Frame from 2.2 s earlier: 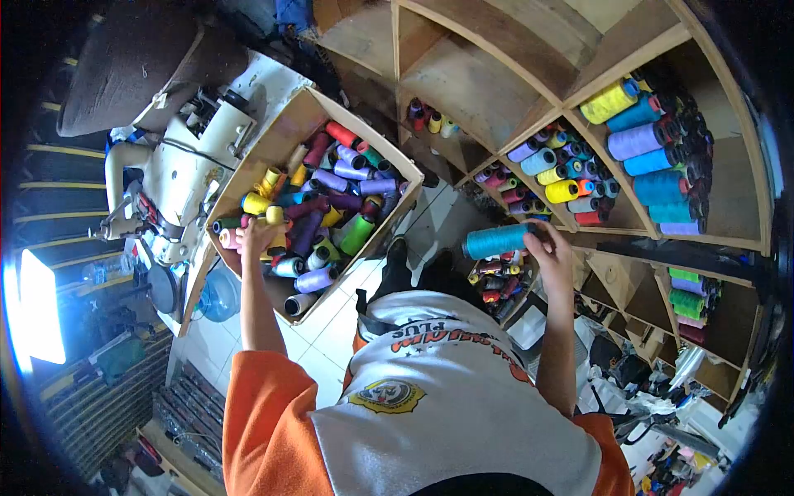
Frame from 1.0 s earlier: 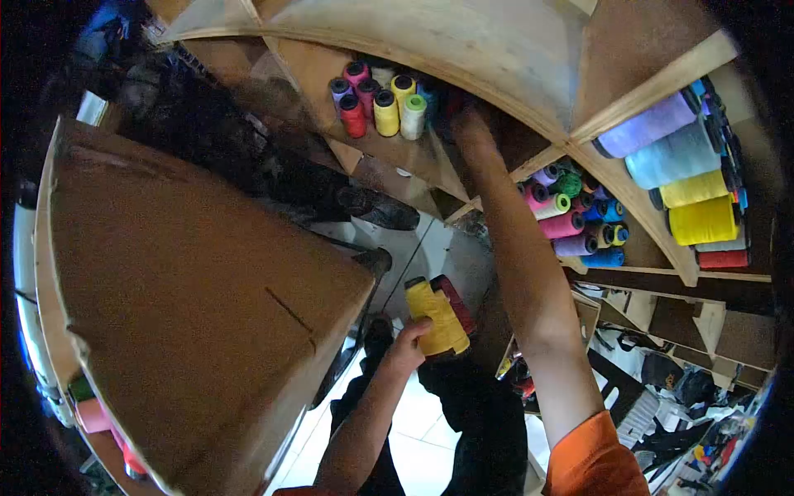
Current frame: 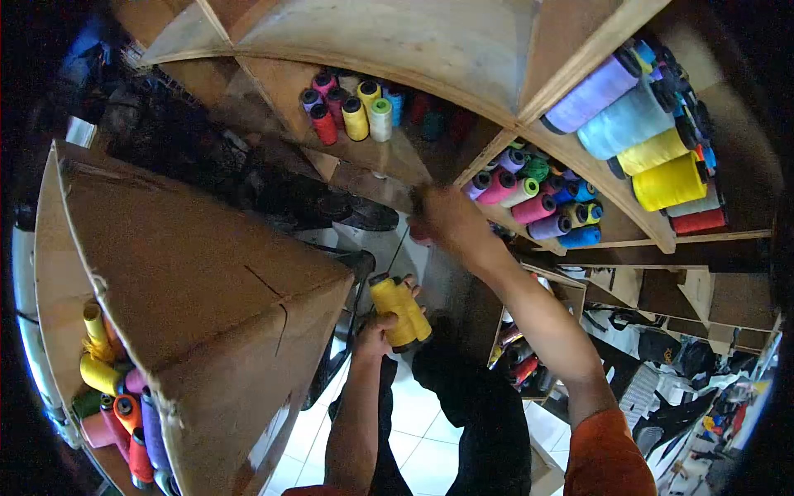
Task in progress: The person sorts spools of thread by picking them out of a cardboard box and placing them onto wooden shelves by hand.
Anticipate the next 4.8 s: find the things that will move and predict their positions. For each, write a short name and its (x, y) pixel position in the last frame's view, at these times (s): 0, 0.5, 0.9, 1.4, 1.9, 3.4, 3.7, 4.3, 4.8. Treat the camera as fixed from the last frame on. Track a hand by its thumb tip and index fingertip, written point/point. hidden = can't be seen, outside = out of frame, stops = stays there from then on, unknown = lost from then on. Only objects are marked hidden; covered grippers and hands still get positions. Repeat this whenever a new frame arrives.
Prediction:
pale yellow thread spool: (391, 310) (396, 322) (406, 318) (409, 194) (406, 118) stops
pale yellow thread spool: (414, 316) (414, 325) (422, 334) (403, 309) (399, 314) (438, 159) hidden hidden hidden
left hand: (395, 322)/(405, 283) (397, 334)/(406, 291) (407, 328)/(413, 299) (390, 295)/(397, 286) (396, 305)/(397, 292) (409, 374)/(388, 345) unknown
right hand: (416, 222)/(428, 211) (413, 114)/(421, 106) (385, 224)/(410, 209) (409, 178)/(428, 168) (404, 105)/(414, 81) (413, 139)/(410, 120) (440, 248)/(444, 220) outside unknown

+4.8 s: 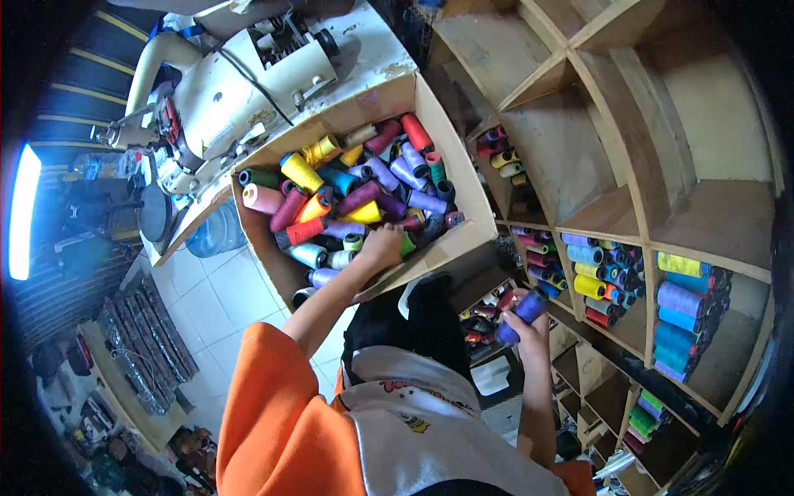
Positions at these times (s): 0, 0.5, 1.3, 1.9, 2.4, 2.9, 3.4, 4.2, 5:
dark violet thread spool: (521, 316) (511, 319) (532, 334) (530, 279) (520, 194) (523, 194) (526, 194) hidden hidden
bright green thread spool: (404, 244) (489, 289) (500, 294) (480, 303) (427, 315) (430, 307) (464, 273) (513, 186) (514, 185)
plum thread spool: (357, 197) (357, 197) (484, 258) hidden hidden hidden hidden (465, 269) (482, 262)
left hand: (395, 252)/(395, 234) (447, 306)/(462, 257) (499, 284)/(490, 245) (493, 315)/(492, 284) (439, 321)/(434, 305) (441, 315)/(439, 304) (476, 281)/(466, 259) (470, 269)/(467, 261) (471, 252)/(475, 251)
right hand: (505, 314)/(515, 292) (520, 325)/(511, 298) (527, 342)/(511, 296) (517, 272)/(526, 264) (514, 191)/(525, 187) (524, 187)/(532, 183) (483, 258)/(485, 251) (514, 190)/(524, 186) (487, 258)/(492, 255)

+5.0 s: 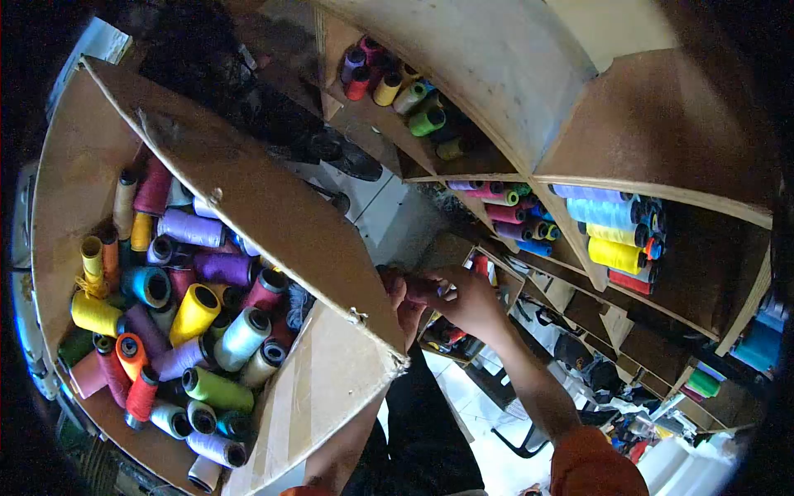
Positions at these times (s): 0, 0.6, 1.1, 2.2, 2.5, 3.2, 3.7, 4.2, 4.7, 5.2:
plum thread spool: (419, 290) (430, 140) stops
maroon thread spool: (264, 291) (264, 291) (264, 291) (245, 289) outside (409, 117) (403, 110) outside hidden hidden
pale blue-green thread spool: (242, 339) (242, 339) (242, 339) (235, 365) outside (254, 487) (217, 474) (286, 210) (373, 119) (333, 97)
left hand: (394, 282)/(400, 272) (387, 312)/(383, 296) outside (255, 312)/(232, 265) outside/(238, 426) (138, 421)/(154, 401) (89, 407)/(93, 369) unknown
right hand: (423, 295)/(431, 278) (435, 137)/(444, 134) (425, 172)/(431, 149) (407, 288)/(418, 260) outside/(400, 452) (401, 122)/(412, 114) (406, 120)/(422, 94) (493, 379)/(569, 87) (398, 135)/(422, 97) (388, 212)/(382, 49)

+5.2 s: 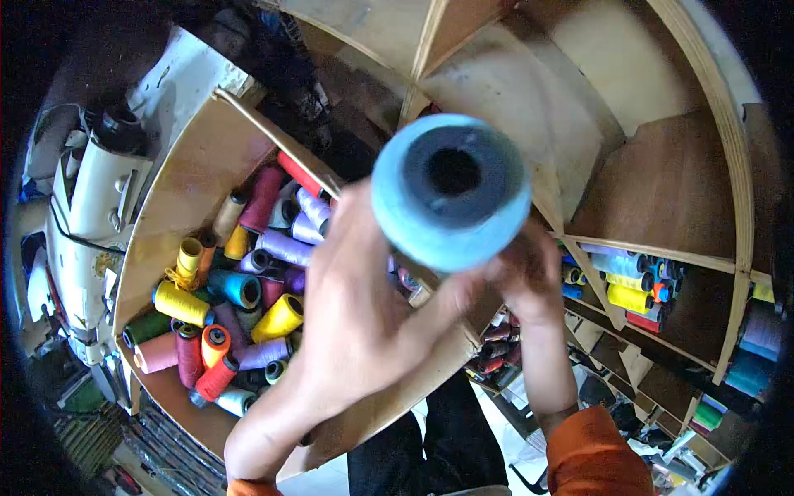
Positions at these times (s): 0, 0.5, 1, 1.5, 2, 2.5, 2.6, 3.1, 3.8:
pale blue-green thread spool: (450, 192) (434, 192) (440, 165) (450, 163) stops
large bright yellow thread spool: (278, 319) (278, 319) (278, 319) (282, 313) (290, 326) (539, 269) (551, 254) (614, 113) (620, 119)
lavender thread spool: (263, 353) (263, 353) (263, 353) hidden hidden hidden hidden (307, 312) (285, 292)
left hand: (473, 282)/(429, 176) (273, 200)/(251, 136) (248, 334)/(239, 306) (293, 344)/(282, 310) (282, 383)/(225, 291) (296, 310)/(271, 271) (302, 322)/(280, 287) (323, 342)/(284, 285) (260, 323)/(234, 259)
right hand: (501, 273)/(489, 184) (446, 204)/(455, 171) (445, 165)/(448, 150) (436, 178)/(443, 158) (513, 333)/(506, 232) (596, 306)/(584, 241) (590, 284)/(593, 240) (618, 103)/(641, 104) (638, 100)/(651, 105)

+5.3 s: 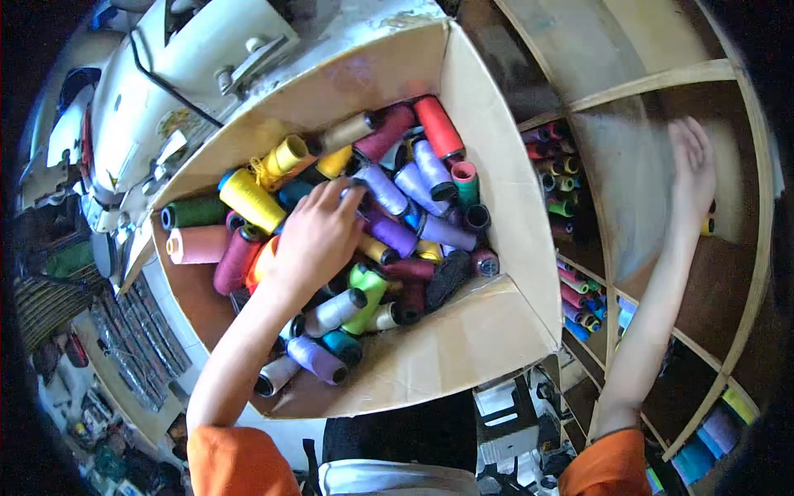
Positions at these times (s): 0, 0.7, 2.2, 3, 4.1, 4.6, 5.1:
lavender thread spool: (382, 188) (382, 200) (691, 182) stops
lavender thread spool: hidden hidden (456, 230) (692, 145) (691, 164) stops
turquoise thread spool: (295, 193) (295, 193) hidden hidden (499, 228) (687, 152) (683, 138)
slim beige thread spool: (347, 130) (347, 130) (347, 130) (347, 130) (347, 130) (358, 138) (371, 149)
left hand: (359, 222)/(360, 188) (396, 257)/(402, 215) (455, 271)/(453, 199) (425, 219)/(442, 179) (459, 320)/(453, 185) (364, 148)/(374, 112) (373, 162)/(377, 127)
right hand: (674, 126)/(687, 121) (503, 264)/(513, 195) (702, 167)/(723, 183) (701, 149)/(707, 149) (584, 249)/(569, 169) (700, 150)/(706, 152) (689, 134)/(702, 131)

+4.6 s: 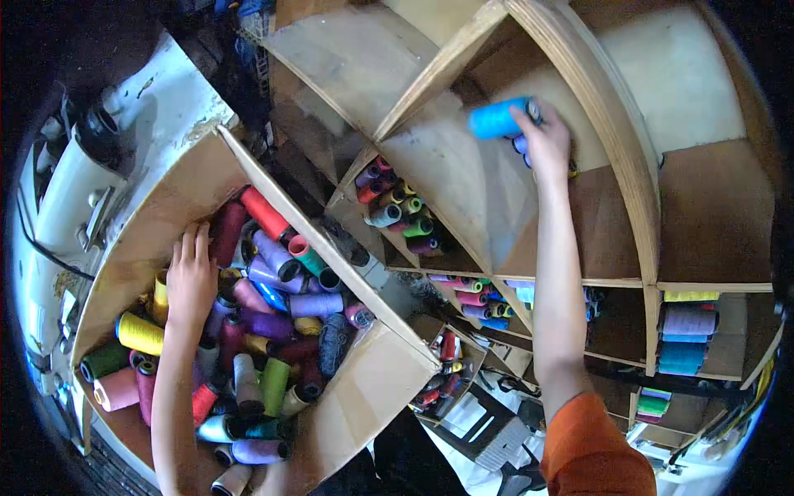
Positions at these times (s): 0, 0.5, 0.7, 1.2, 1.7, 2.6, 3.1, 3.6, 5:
slim beige thread spool: (198, 254) (205, 262) (209, 273) (459, 119) (502, 91) stops
large burgundy thread spool: (227, 233) (227, 233) (227, 233) (227, 233) (225, 232) (325, 289) (476, 222) (522, 145) (506, 44)
light blue thread spool: hidden hidden hidden hidden hidden (186, 270) (208, 256) (230, 244) (455, 117)
slim golden yellow thread spool: (200, 269) (200, 269) (200, 269) (200, 269) (200, 269) (200, 269) (211, 287) (227, 312) (404, 273)
left hand: (205, 261)/(201, 226) (208, 274)/(197, 245) (229, 291)/(194, 242) (387, 266)/(347, 140) (244, 291)/(239, 256) (261, 337)/(264, 289) (229, 260)/(228, 231) (239, 269)/(217, 233) (456, 195)/(412, 136)
right hand: (513, 108)/(525, 105) (511, 98)/(525, 88) (505, 89)/(525, 80) (527, 133)/(520, 111) (514, 77)/(525, 77) (345, 257)/(344, 218) (527, 181)/(500, 189) (546, 137)/(540, 137) (477, 224)/(469, 159)

